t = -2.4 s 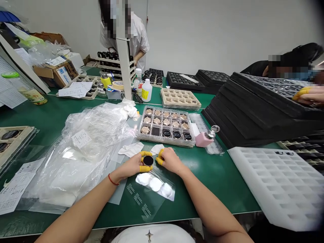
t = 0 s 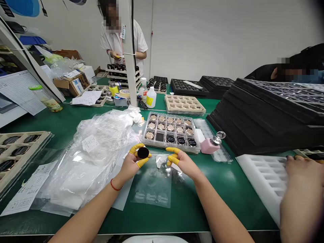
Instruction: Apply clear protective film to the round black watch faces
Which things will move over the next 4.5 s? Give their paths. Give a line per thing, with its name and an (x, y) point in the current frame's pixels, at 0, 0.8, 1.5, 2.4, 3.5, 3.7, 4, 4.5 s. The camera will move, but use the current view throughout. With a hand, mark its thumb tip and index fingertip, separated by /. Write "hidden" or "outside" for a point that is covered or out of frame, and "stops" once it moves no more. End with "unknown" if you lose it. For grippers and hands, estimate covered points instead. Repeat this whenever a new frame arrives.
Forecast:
round black watch with rose-gold back: (143, 153) (156, 167) (156, 168) (156, 167) (155, 166) (155, 167) (152, 168) (155, 167)
clear protective film sheet: (153, 185) (165, 174) (164, 177) (163, 178) (169, 174) stops
small yellow and white card: hidden hidden hidden hidden (178, 164) (176, 161) (161, 166) (161, 159)
left hand: (148, 158)/(144, 146) (160, 174)/(159, 160) stops
right hand: (169, 156)/(166, 149) (164, 159)/(166, 163) (158, 161)/(159, 165) (158, 162)/(158, 164) (178, 168)/(179, 165) (177, 162)/(175, 163) (159, 169)/(154, 168) (163, 160)/(159, 159)

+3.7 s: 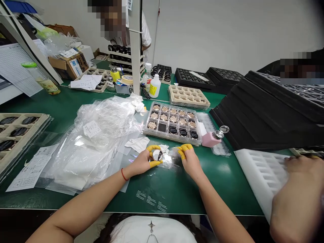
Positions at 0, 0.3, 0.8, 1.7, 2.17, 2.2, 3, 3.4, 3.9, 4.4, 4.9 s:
round black watch with rose-gold back: (157, 155) (153, 156) (157, 155) (156, 153) (155, 152) (156, 152) (156, 155) (156, 154) (157, 156) (158, 155) (162, 127)
small yellow and white card: (177, 151) (162, 155) (163, 149) (183, 152) (201, 143) (204, 142) (180, 150) (170, 152) (163, 150) hidden hidden
left hand: (163, 162)/(162, 150) (160, 163)/(162, 151) (162, 163)/(162, 150) (159, 160)/(158, 149) (161, 159)/(157, 147) (161, 159)/(157, 147) (162, 160)/(158, 148) (161, 161)/(160, 149) (162, 163)/(163, 151) (162, 163)/(162, 147) (158, 157)/(155, 141)
right hand: (179, 152)/(176, 153) (161, 157)/(156, 157) (165, 150)/(161, 148) (183, 151)/(183, 151) (199, 141)/(198, 137) (201, 139)/(199, 136) (185, 144)/(185, 140) (170, 153)/(166, 149) (163, 152)/(159, 150) (166, 150)/(164, 144) (160, 123)/(159, 121)

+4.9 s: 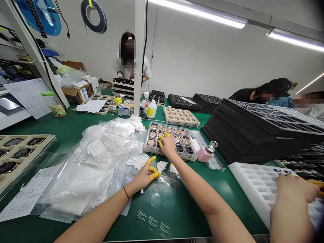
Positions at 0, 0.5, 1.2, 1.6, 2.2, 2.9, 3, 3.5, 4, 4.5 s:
round black watch with rose-gold back: (151, 143) (154, 145) (156, 172) (156, 171) (156, 172) (160, 175) (161, 176) (155, 170) (154, 172) (156, 168)
small white wiping cloth: (162, 166) (162, 166) (162, 166) (162, 166) (162, 166) (162, 166) (162, 164) (154, 176) (154, 172) (157, 166)
left hand: (159, 173)/(155, 157) (157, 165)/(154, 157) (162, 178)/(160, 160) (163, 177)/(162, 163) (163, 180)/(164, 165) (164, 185)/(165, 169) (165, 186)/(166, 171) (162, 178)/(161, 166) (161, 175)/(161, 165) (160, 174)/(159, 163)
right hand: (159, 140)/(158, 139) (155, 149)/(153, 146) (159, 172)/(158, 170) (159, 172)/(158, 172) (159, 173)/(159, 172) (166, 172)/(169, 175) (163, 167)/(165, 169) (158, 173)/(155, 173) (157, 170)/(152, 170) (160, 170)/(155, 167)

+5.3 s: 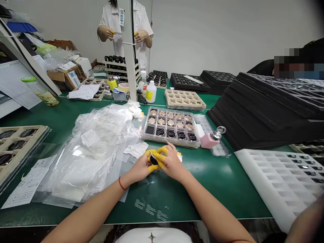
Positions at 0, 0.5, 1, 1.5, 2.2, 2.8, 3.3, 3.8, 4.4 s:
clear protective film sheet: (171, 171) (171, 171) (170, 167) (169, 164) (167, 169) stops
small white wiping cloth: (155, 158) (167, 158) (163, 157) (163, 148) stops
small yellow and white card: (180, 157) (180, 157) (180, 157) (180, 157) (180, 157) (180, 157) (180, 157) (175, 156) (167, 165)
left hand: (160, 165)/(159, 154) (158, 163)/(156, 152) (158, 161)/(155, 149) (155, 159)/(153, 148) (161, 167)/(161, 154) stops
right hand: (158, 159)/(151, 155) (164, 159)/(155, 157) (162, 161)/(153, 159) (169, 152)/(165, 150) (159, 155)/(161, 158) (160, 156)/(160, 158) (161, 156)/(159, 157) (175, 156)/(175, 149) (165, 161)/(162, 159)

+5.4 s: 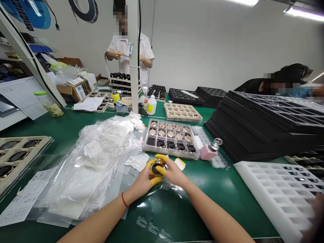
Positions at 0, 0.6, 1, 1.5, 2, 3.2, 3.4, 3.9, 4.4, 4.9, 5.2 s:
round black watch with rose-gold back: (157, 169) (151, 140) stops
round black watch with rose-gold back: (152, 132) (152, 132) (152, 131) (156, 172) (156, 172) (154, 167) (153, 167) (150, 162) (158, 172) stops
clear protective film sheet: (170, 186) (170, 186) (170, 186) (170, 186) (170, 186) (169, 176) (169, 177) (165, 178) (168, 180) stops
left hand: (162, 178)/(159, 161) (158, 176)/(158, 166) (157, 172)/(158, 167) (161, 179)/(162, 162) (161, 179)/(160, 164) (159, 173)/(156, 161) (157, 171)/(155, 159) (157, 167)/(154, 158) (162, 179)/(162, 165) stops
right hand: (158, 164)/(155, 155) (151, 131)/(152, 131) (154, 135)/(152, 132) (162, 170)/(158, 167) (175, 164)/(173, 162) (166, 159)/(164, 156) (164, 165)/(161, 163) (162, 169)/(160, 171) stops

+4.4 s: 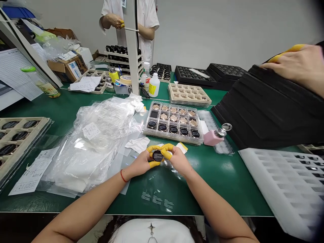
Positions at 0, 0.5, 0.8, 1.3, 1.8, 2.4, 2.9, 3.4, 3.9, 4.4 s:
clear protective film sheet: (168, 166) (167, 166) (167, 166) (167, 167) (168, 166) (171, 159) stops
small yellow and white card: (182, 148) (182, 148) (182, 148) (182, 148) (182, 148) (174, 144) (163, 149) (156, 162) (171, 147) (162, 158)
right hand: (162, 151)/(161, 153) (163, 151)/(161, 153) (162, 152)/(162, 154) (162, 152)/(161, 153) (164, 150)/(162, 151) (176, 147)/(174, 146) (166, 151)/(162, 149) (162, 161)/(154, 162) (174, 146)/(171, 144) (163, 157)/(158, 155)

